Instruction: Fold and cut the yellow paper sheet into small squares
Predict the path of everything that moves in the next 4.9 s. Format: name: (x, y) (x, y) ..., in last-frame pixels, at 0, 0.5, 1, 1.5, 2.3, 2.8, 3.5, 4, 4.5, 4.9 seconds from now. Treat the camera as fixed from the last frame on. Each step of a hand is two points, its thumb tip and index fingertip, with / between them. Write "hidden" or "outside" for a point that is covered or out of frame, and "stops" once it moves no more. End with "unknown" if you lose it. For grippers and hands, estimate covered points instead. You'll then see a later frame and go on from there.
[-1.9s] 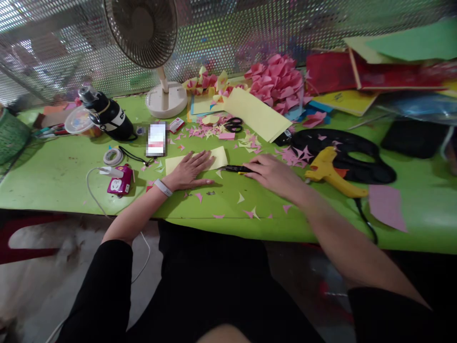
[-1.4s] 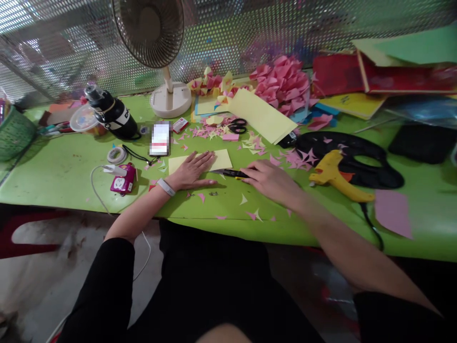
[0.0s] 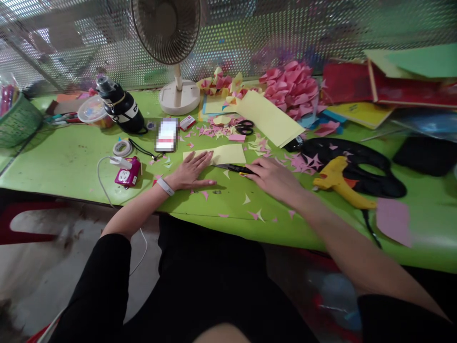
black and yellow utility knife: (246, 171) (240, 170) (235, 172) (226, 172) (209, 175) (202, 176) (271, 167) (279, 168) stops
long yellow paper strip: (216, 155) (216, 156) (216, 157) (214, 157) (213, 159) (214, 159) (219, 165) hidden hidden hidden
folded yellow paper piece: hidden hidden hidden hidden hidden hidden hidden (219, 159) (207, 148) (208, 150)
left hand: (215, 186)/(216, 154) (215, 186)/(217, 156) (212, 178)/(215, 155) (189, 164)/(200, 158) (189, 163)/(196, 149) (188, 163)/(197, 149) (196, 171)/(204, 157) (199, 152)/(201, 140) (204, 142)/(202, 142) (211, 148)/(211, 150)
right hand: (249, 174)/(241, 171) (244, 173)/(236, 170) (239, 175)/(232, 172) (232, 174)/(226, 172) (222, 177)/(216, 175) (213, 176)/(208, 176) (265, 162)/(266, 157) (231, 161)/(236, 153) (228, 169)/(218, 153) (227, 169)/(221, 169)

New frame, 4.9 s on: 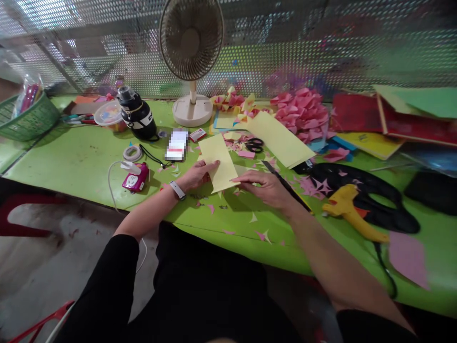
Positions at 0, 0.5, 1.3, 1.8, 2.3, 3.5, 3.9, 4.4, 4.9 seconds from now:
folded yellow paper piece: (219, 163) (224, 162) (231, 166) (230, 166) (229, 165) (228, 159) (226, 160) (229, 158) (228, 165)
left hand: (221, 161)/(221, 163) (220, 157)/(227, 165) (232, 177)/(230, 167) (231, 174)/(224, 163) (231, 173)/(225, 164) (229, 172)/(222, 163) (233, 186)/(228, 172) (232, 187)/(228, 173) (230, 187)/(225, 172)
right hand: (237, 184)/(231, 183) (233, 175)/(237, 182) (237, 171)/(239, 176) (238, 171)/(239, 176) (234, 174)/(236, 179) (230, 176)/(235, 182) (229, 177)/(236, 184) (230, 176)/(234, 180) (232, 189)/(236, 190)

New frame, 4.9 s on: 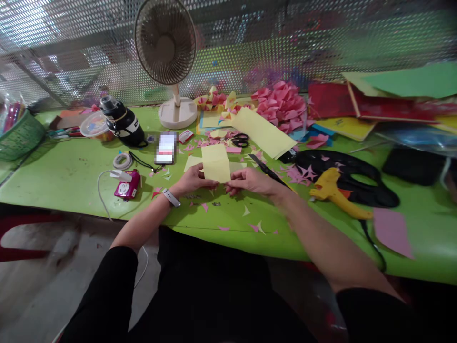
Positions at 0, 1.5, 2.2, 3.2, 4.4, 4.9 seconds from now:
black and yellow utility knife: (277, 178) (276, 182) (260, 173) (252, 181) (230, 189) (248, 192)
folded yellow paper piece: (216, 164) (211, 165) (211, 164) (207, 161) (208, 164) (206, 160)
left hand: (220, 186)/(215, 171) (210, 170)/(207, 169) (206, 172)/(201, 172) (205, 175)/(212, 165) (203, 172)/(212, 164) (206, 177)/(213, 165)
right hand: (222, 187)/(227, 187) (268, 186)/(270, 176) (255, 174)/(250, 166) (246, 180)/(238, 176) (234, 186)/(227, 183) (257, 190)/(250, 184)

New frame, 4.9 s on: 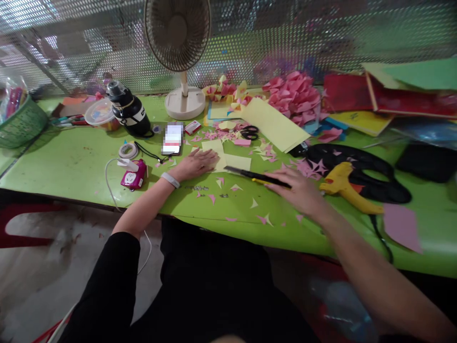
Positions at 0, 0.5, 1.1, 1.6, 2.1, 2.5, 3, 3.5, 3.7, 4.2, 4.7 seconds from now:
black and yellow utility knife: (266, 179) (289, 174) stops
folded yellow paper piece: (214, 152) (213, 157) (212, 157) (206, 164) (208, 165) (210, 163) (219, 161) stops
small yellow paper square: hidden (221, 174) (238, 143) (235, 148) stops
left hand: (212, 169)/(220, 157) (214, 180)/(218, 150) (212, 177)/(216, 149) (206, 153)/(205, 140) unknown
right hand: (266, 181)/(258, 176) (226, 171)/(230, 167) (239, 145)/(245, 144) (209, 184)/(203, 170) (214, 177)/(204, 165) (220, 172)/(213, 170) (222, 161)/(232, 170) (225, 156)/(231, 165) stops

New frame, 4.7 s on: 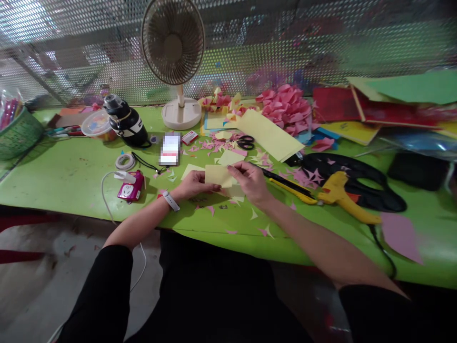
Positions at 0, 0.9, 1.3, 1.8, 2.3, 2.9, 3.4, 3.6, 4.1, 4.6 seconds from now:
black and yellow utility knife: (290, 186) (290, 186) (290, 186) (290, 186) (290, 186) (290, 186) (279, 180) (284, 182) (263, 173) (254, 176)
folded yellow paper piece: (218, 175) (210, 168) (218, 161) (218, 159) (218, 167) (217, 174) (213, 170) stops
left hand: (223, 189)/(219, 184) (218, 181)/(213, 173) (211, 174)/(207, 163) (209, 172)/(204, 162) (210, 174)/(201, 158) (209, 170)/(204, 158) (205, 164)/(201, 163) stops
right hand: (225, 168)/(228, 176) (219, 178)/(224, 185) (223, 173)/(227, 177) (228, 171)/(230, 175) (223, 175)/(226, 178) (219, 177)/(224, 180) (277, 188)/(274, 179) (279, 187)/(277, 179) (259, 177)/(253, 161) (259, 178)/(247, 168)

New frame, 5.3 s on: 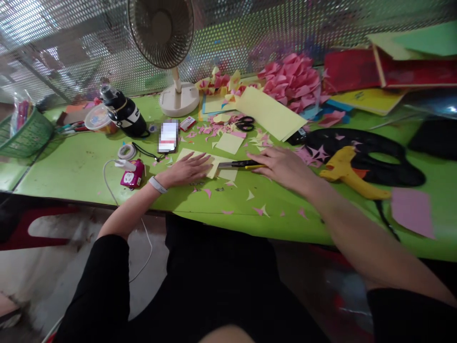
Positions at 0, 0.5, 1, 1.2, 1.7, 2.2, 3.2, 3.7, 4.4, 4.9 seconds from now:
black and yellow utility knife: (251, 164) (259, 166) (256, 168) (255, 169) (250, 173) (238, 175) (289, 167) stops
long yellow paper strip: (208, 164) (201, 162) (201, 161) (201, 161) (201, 162) (200, 163) (196, 163) (201, 159) (200, 166) (204, 167)
folded yellow paper piece: (210, 167) (228, 154) (228, 154) (228, 154) (228, 154) (228, 154) (222, 148) (224, 146) (229, 142) (229, 142)
left hand: (205, 177)/(214, 166) (227, 189)/(220, 160) (210, 195)/(216, 166) unknown
right hand: (252, 167)/(243, 157) (255, 170)/(249, 159) (252, 171)/(243, 164) (251, 172)/(243, 164) (244, 175)/(237, 171) (236, 178)/(228, 175) (214, 160)/(216, 157) (229, 144)/(232, 139) (213, 168)/(219, 167) (217, 170)/(216, 161)

